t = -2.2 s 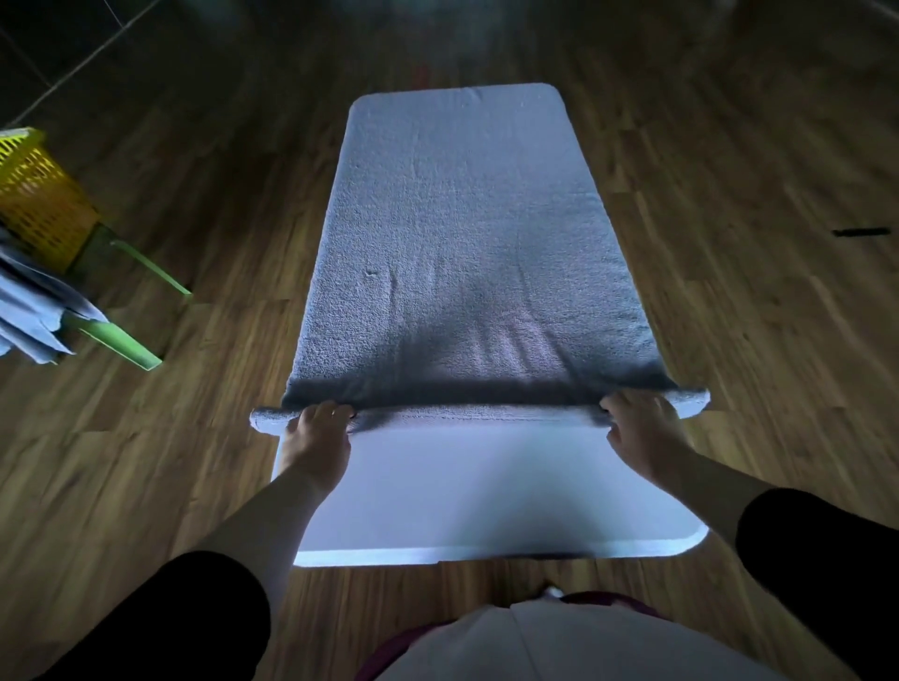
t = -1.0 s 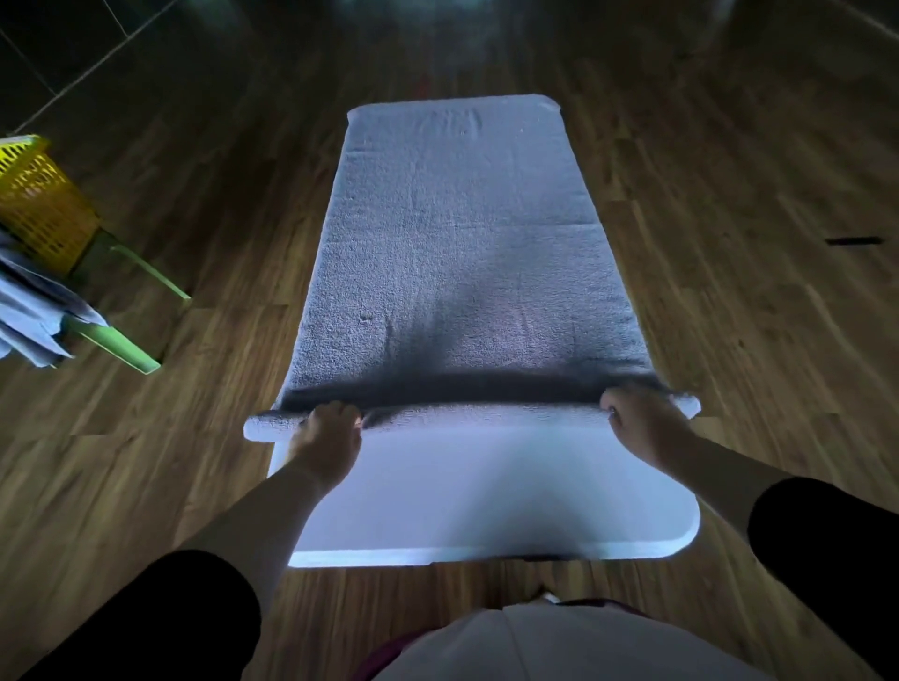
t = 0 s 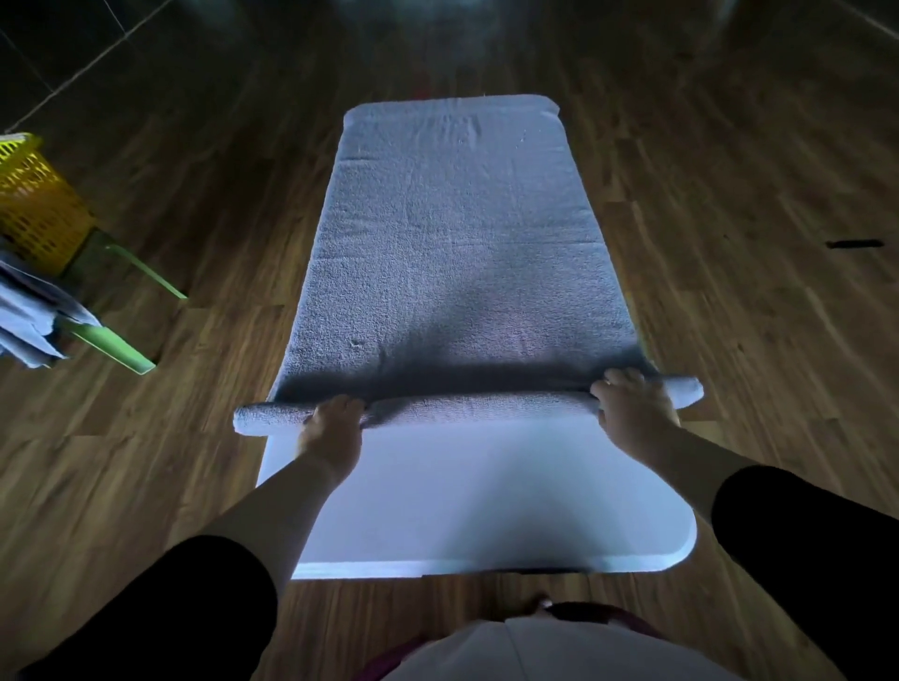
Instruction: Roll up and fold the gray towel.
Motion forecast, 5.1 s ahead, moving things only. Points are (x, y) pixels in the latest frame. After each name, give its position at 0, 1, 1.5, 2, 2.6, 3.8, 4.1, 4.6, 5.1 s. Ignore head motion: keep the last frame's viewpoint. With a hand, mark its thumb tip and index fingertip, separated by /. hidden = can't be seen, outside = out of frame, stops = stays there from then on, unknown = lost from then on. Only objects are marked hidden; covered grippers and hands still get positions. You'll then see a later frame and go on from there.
large gray bath towel: (461, 274) (455, 241) (454, 240) (455, 238) (454, 245) (457, 265) (459, 271) (460, 279) (461, 279)
left hand: (353, 424)/(358, 406) (358, 359)/(361, 357) (379, 371)/(363, 365) (365, 361)/(369, 349) (382, 386)/(376, 362) (388, 365)/(378, 356) (386, 384)/(376, 374) (380, 386)/(375, 355) (393, 363)/(380, 349)
right hand: (602, 410)/(601, 399) (591, 353)/(585, 341) (567, 360)/(581, 358) (573, 356)/(571, 352) (572, 375)/(576, 358) (559, 353)/(575, 357) (569, 389)/(573, 383) (565, 394)/(569, 371) (563, 359)/(580, 353)

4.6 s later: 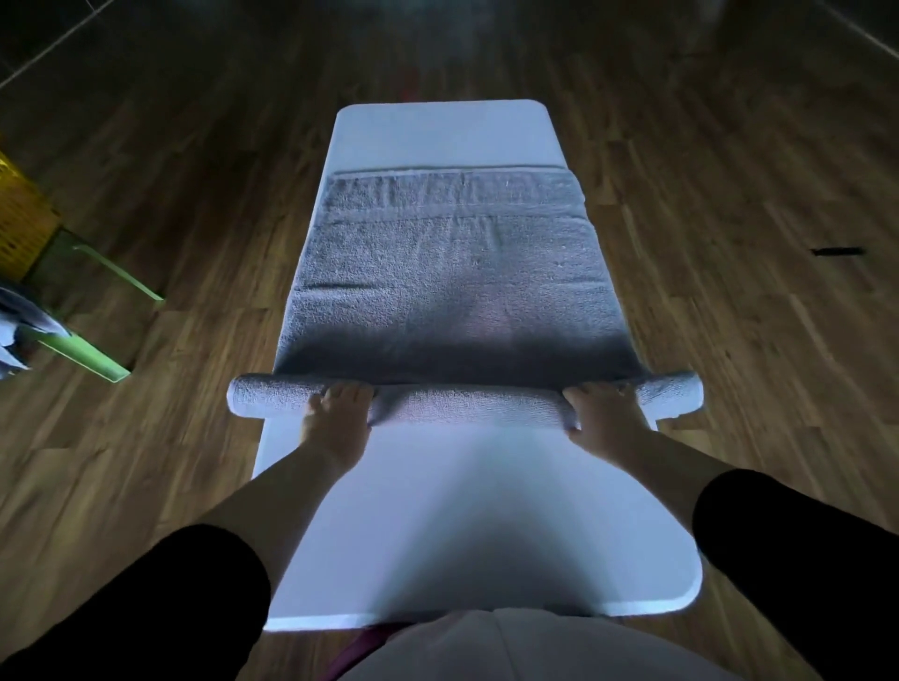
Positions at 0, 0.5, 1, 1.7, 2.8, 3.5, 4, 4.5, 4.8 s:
large gray bath towel: (458, 306) (459, 307) (461, 317) (445, 340) (456, 348) (454, 357) (457, 363) (462, 369) (465, 376)
left hand: (372, 421)/(368, 386) (387, 398)/(373, 380) (377, 418)/(362, 404) (325, 454)/(307, 442) (366, 434)/(358, 409) (376, 416)/(355, 408) (382, 425)/(362, 414) (383, 424)/(374, 400) (383, 390)/(369, 366)
right hand: (567, 429)/(571, 403) (566, 393)/(583, 386) (571, 414)/(579, 402) (522, 430)/(522, 408) (580, 431)/(587, 421) (566, 412)/(572, 409) (562, 423)/(575, 424) (568, 428)/(568, 405) (570, 385)/(575, 386)

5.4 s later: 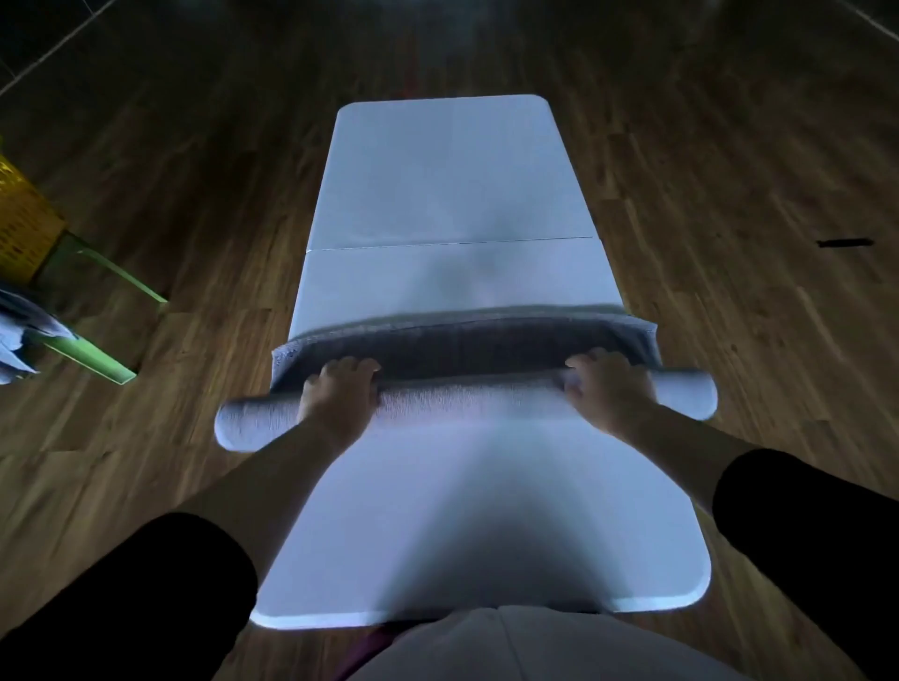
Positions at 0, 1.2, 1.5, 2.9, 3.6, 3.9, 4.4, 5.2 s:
large gray bath towel: (468, 382) (474, 396) (470, 340) (470, 475) (469, 456) (447, 466) (439, 478) (425, 484)
left hand: (382, 390)/(374, 367) (389, 380)/(384, 367) (402, 364)/(388, 331) (391, 482)/(393, 411) (403, 470)/(376, 416) (395, 492)/(362, 434) (394, 522)/(355, 449) (377, 547)/(365, 465)
right hand: (561, 383)/(570, 368) (575, 392)/(576, 384) (553, 369)/(564, 338) (540, 419)/(535, 359) (478, 425)/(442, 394) (458, 432)/(407, 424) (446, 458)/(437, 416) (523, 487)/(447, 412)

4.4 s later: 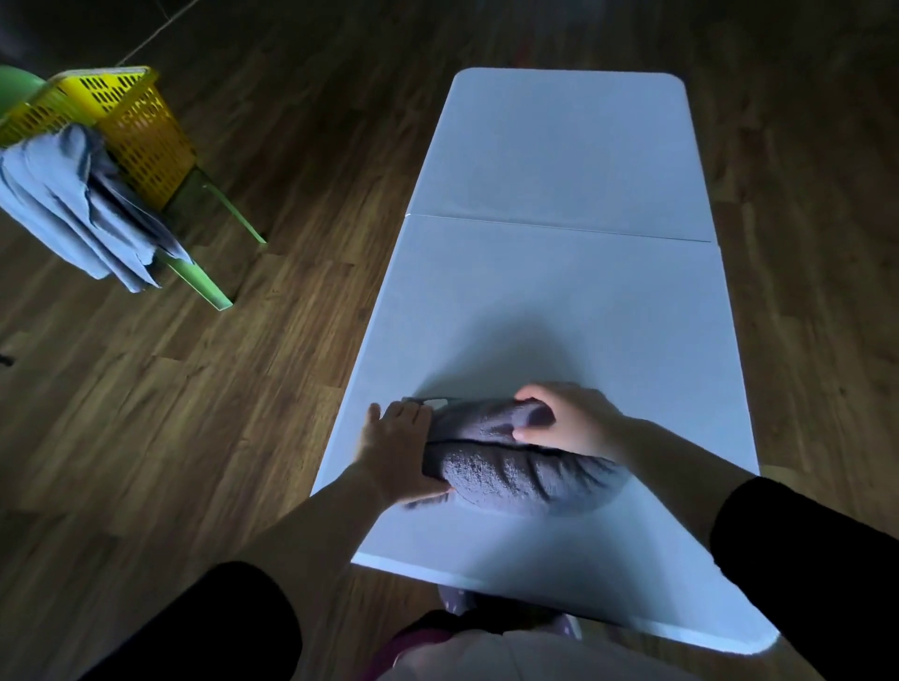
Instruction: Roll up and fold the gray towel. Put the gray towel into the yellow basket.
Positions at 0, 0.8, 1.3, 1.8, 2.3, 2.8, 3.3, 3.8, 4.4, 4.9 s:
large gray bath towel: (506, 456) (492, 455) (280, 446) (80, 462) (9, 329) outside outside (24, 84) (106, 107) (122, 122)
left hand: (456, 487)/(428, 411) (436, 505)/(436, 427) (208, 500)/(215, 433) outside outside outside outside outside (65, 108)/(79, 83) (91, 129)/(101, 99)
right hand: (518, 438)/(514, 396) (589, 485)/(524, 394) (346, 454)/(303, 389) (147, 434)/(82, 400) (63, 303)/(5, 278) outside outside (33, 85)/(32, 50) (111, 107)/(118, 80) (125, 121)/(135, 93)

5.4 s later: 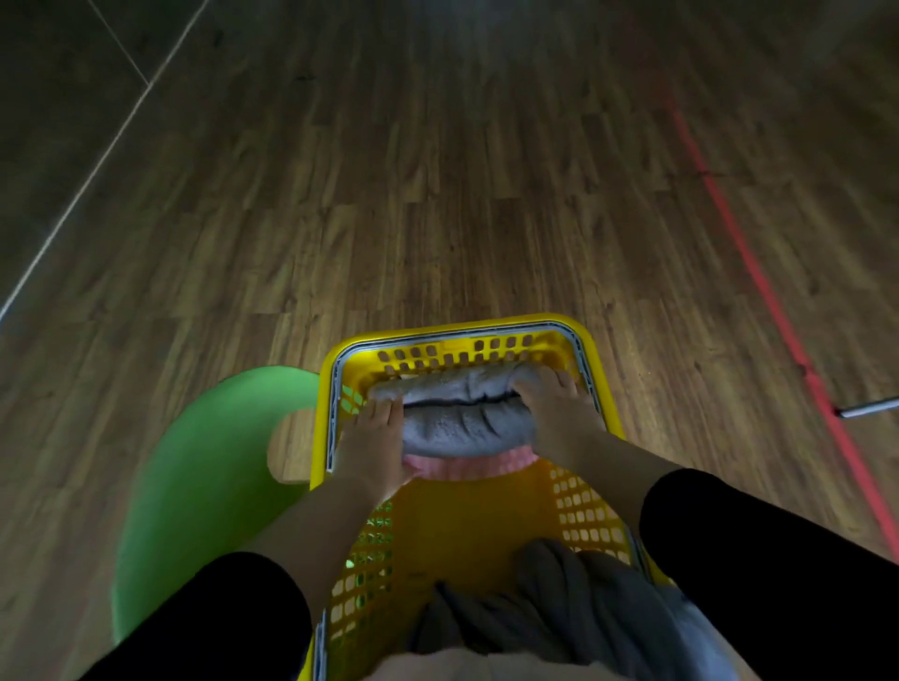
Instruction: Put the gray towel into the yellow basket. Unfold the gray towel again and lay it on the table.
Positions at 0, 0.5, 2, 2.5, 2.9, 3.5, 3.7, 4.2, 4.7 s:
large gray bath towel: (461, 411) (479, 424) stops
small gray towel with white tag: (625, 611) (625, 611) (701, 661) (802, 485) outside (897, 231) (886, 235) (817, 336) (775, 339)
crumpled gray towel: (478, 625) (478, 625) (525, 676) (636, 597) (670, 402) (636, 363) (648, 412) (714, 529) (766, 533)
left hand: (431, 465)/(397, 391) (480, 610)/(449, 548) outside outside outside (866, 132)/(866, 139) (848, 158)/(829, 161) outside unknown
right hand: (536, 436)/(515, 382) (591, 553)/(578, 514) outside outside outside outside outside outside outside

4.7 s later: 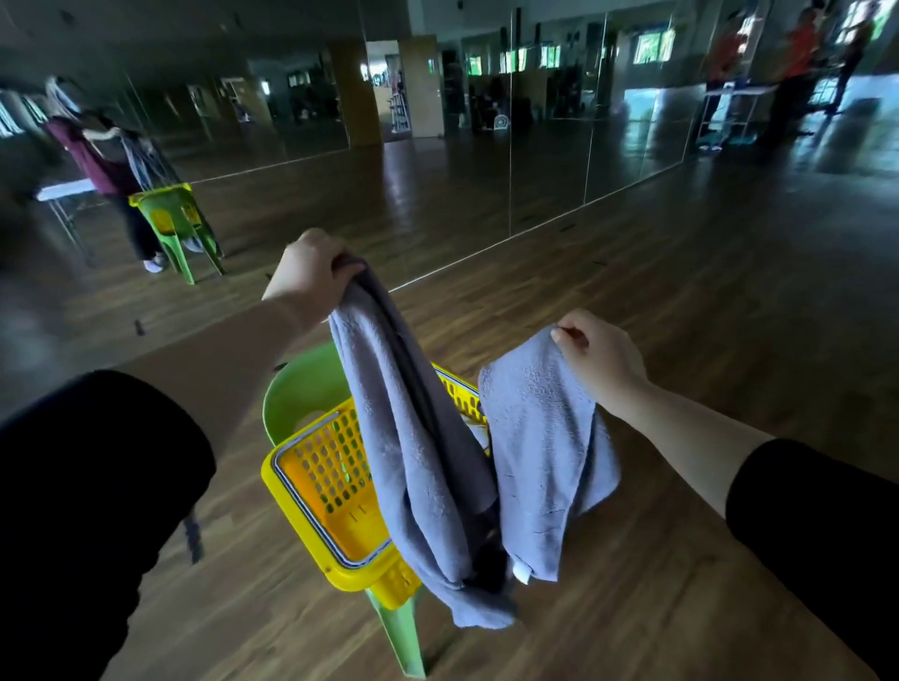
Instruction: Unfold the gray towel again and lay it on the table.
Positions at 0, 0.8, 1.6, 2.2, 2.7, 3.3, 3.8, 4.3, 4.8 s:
small gray towel with white tag: (545, 442) (478, 452) (455, 450) (542, 461) (870, 521) outside outside outside outside
crumpled gray towel: (421, 456) (390, 468) (427, 538) (427, 538) hidden hidden hidden hidden hidden
left hand: (356, 263)/(351, 263) (308, 306)/(306, 308) (360, 364)/(362, 358) (548, 400)/(536, 395) outside outside outside outside outside
right hand: (559, 329)/(560, 335) (498, 342)/(500, 351) (473, 353)/(476, 359) (606, 353)/(606, 363) outside outside outside outside outside

